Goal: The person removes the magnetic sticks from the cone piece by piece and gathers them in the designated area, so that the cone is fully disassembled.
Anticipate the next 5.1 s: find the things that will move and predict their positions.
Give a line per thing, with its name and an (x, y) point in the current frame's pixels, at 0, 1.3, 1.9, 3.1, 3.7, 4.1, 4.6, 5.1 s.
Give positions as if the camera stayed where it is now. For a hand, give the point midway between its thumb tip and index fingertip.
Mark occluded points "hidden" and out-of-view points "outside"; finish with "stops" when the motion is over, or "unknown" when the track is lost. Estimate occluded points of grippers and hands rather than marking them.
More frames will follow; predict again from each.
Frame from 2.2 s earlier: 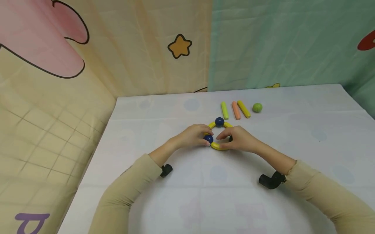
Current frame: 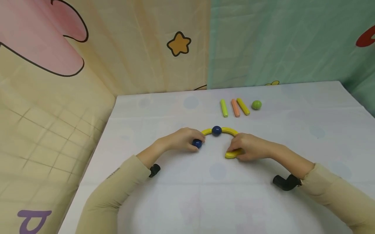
curved yellow magnetic stick: (234, 154) (246, 150) (246, 149) (247, 151) (253, 145) (255, 142) (256, 141) (256, 139)
left hand: (201, 147) (198, 151) (231, 134) (243, 138) (243, 137) (242, 137) (240, 135) (220, 130)
right hand: (231, 156) (243, 149) (244, 142) (243, 145) (248, 139) (251, 136) (251, 135) (251, 133)

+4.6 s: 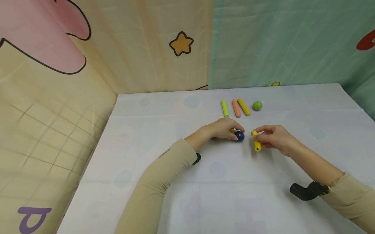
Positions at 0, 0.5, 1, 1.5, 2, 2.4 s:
curved yellow magnetic stick: (257, 141) (257, 139) (254, 135) (243, 125) (231, 110) (223, 106)
left hand: (241, 135) (221, 130) (208, 134) stops
right hand: (252, 136) (252, 133) (249, 129) (239, 119) (228, 106) (220, 101)

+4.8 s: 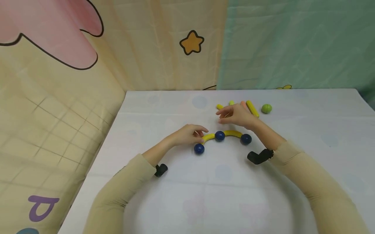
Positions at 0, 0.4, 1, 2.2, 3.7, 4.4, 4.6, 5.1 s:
dark blue magnetic ball: (199, 149) (199, 150) (199, 148) (195, 136) (198, 107) stops
left hand: (205, 137) (202, 144) (203, 146) (197, 137) (200, 106) stops
right hand: (218, 119) (213, 131) (209, 137) stops

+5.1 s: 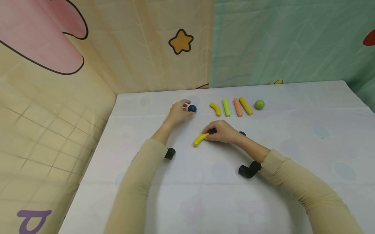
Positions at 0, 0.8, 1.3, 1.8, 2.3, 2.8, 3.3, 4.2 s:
dark blue magnetic ball: (213, 131) (214, 134) (214, 135) (214, 135) (214, 136) (217, 138) stops
dark blue magnetic ball: (242, 135) (240, 139) hidden hidden hidden hidden hidden (236, 144)
left hand: (191, 107) (192, 125) (200, 137) (202, 139) (202, 140) (203, 142) (204, 141) (200, 143)
right hand: (203, 136) (210, 131) (216, 133) (216, 134) (217, 134) (218, 135) (215, 139) (216, 138)

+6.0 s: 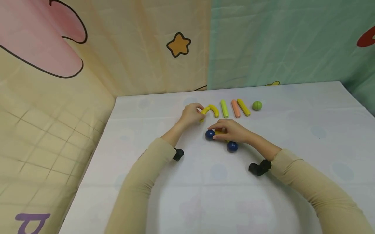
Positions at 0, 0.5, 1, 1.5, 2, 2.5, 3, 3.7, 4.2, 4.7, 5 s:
left hand: (203, 113) (201, 110) (203, 111) (201, 109) (201, 116) (210, 131) (213, 134) stops
right hand: (210, 135) (210, 135) (210, 134) (210, 134) (213, 133) (219, 134) stops

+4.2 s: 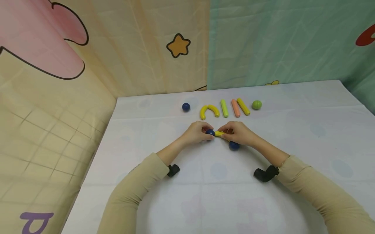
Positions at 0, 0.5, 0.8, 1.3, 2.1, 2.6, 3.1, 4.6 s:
dark blue magnetic ball: (210, 134) (210, 134) (210, 134) (194, 126) (178, 114) stops
left hand: (213, 134) (212, 134) (212, 134) (196, 125) (179, 112) (178, 109) (178, 109) (175, 110)

